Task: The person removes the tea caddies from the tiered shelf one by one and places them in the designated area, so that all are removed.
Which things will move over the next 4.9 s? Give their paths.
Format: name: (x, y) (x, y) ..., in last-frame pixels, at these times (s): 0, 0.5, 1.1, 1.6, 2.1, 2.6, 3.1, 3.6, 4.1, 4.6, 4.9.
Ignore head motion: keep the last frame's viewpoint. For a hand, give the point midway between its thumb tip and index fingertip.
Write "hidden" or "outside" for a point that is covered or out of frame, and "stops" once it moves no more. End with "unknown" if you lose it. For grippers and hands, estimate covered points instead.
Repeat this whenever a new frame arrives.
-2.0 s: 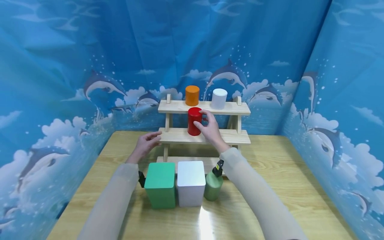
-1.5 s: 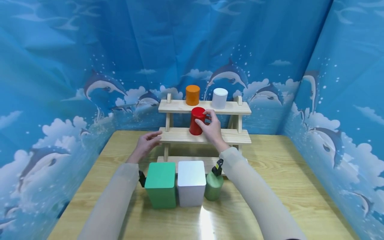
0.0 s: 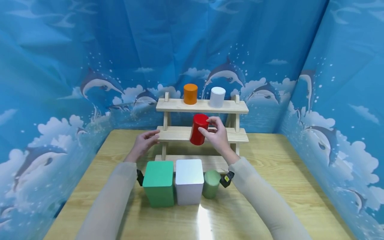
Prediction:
red cylindrical tea caddy: (199, 129) (202, 135) (208, 141) (216, 144) (224, 151) (230, 159) (233, 169) (232, 178) (231, 182) stops
right hand: (203, 124) (207, 130) (214, 136) (223, 139) (231, 147) (238, 155) (241, 166) (238, 176) (236, 183) stops

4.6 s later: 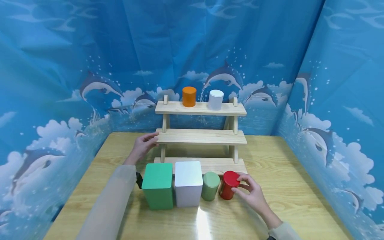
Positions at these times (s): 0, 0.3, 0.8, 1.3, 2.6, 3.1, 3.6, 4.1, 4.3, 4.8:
right hand: (235, 186) (236, 185) (242, 179) (244, 170) (235, 147) (230, 135) (227, 121) (221, 110) (221, 107) (221, 99)

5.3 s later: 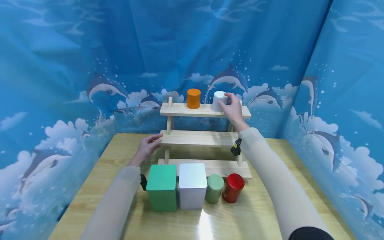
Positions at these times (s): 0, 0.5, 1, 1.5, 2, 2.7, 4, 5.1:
white cylindrical tea caddy: (219, 101) (219, 101) (219, 101) (221, 101) (221, 103) (223, 112) (236, 129) (246, 149)
right hand: (221, 97) (220, 97) (220, 97) (223, 97) (224, 99) (227, 109) (242, 129) (252, 151)

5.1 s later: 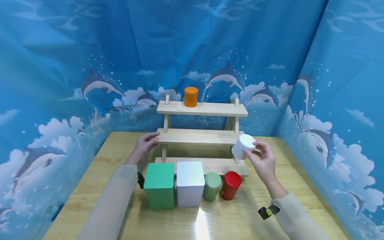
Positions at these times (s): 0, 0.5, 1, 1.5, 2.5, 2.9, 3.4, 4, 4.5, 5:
white cylindrical tea caddy: (244, 147) (248, 157) (253, 168) (253, 176) (251, 188) stops
right hand: (250, 149) (253, 160) (258, 171) (258, 180) (254, 190) (254, 192) (254, 190) (257, 181) (252, 173) (245, 163)

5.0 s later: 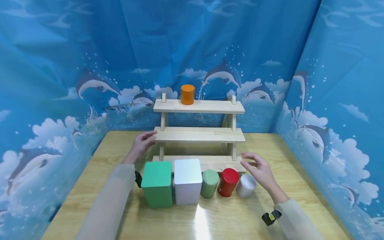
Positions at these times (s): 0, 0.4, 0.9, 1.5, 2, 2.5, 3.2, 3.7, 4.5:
right hand: (242, 160) (236, 152) (232, 140) (224, 124) (216, 114) (208, 107) (195, 98) (190, 92) (187, 91)

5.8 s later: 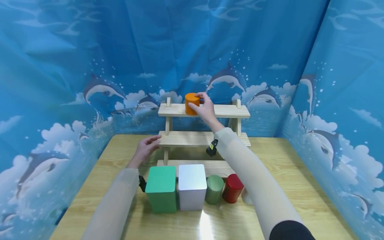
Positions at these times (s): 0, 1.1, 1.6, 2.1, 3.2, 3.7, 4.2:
orange cylindrical tea caddy: (192, 104) (198, 115) (202, 121) (205, 128) (223, 143) (239, 149) (258, 159)
right hand: (191, 99) (200, 110) (205, 116) (210, 123) (228, 139) (245, 148) (264, 159)

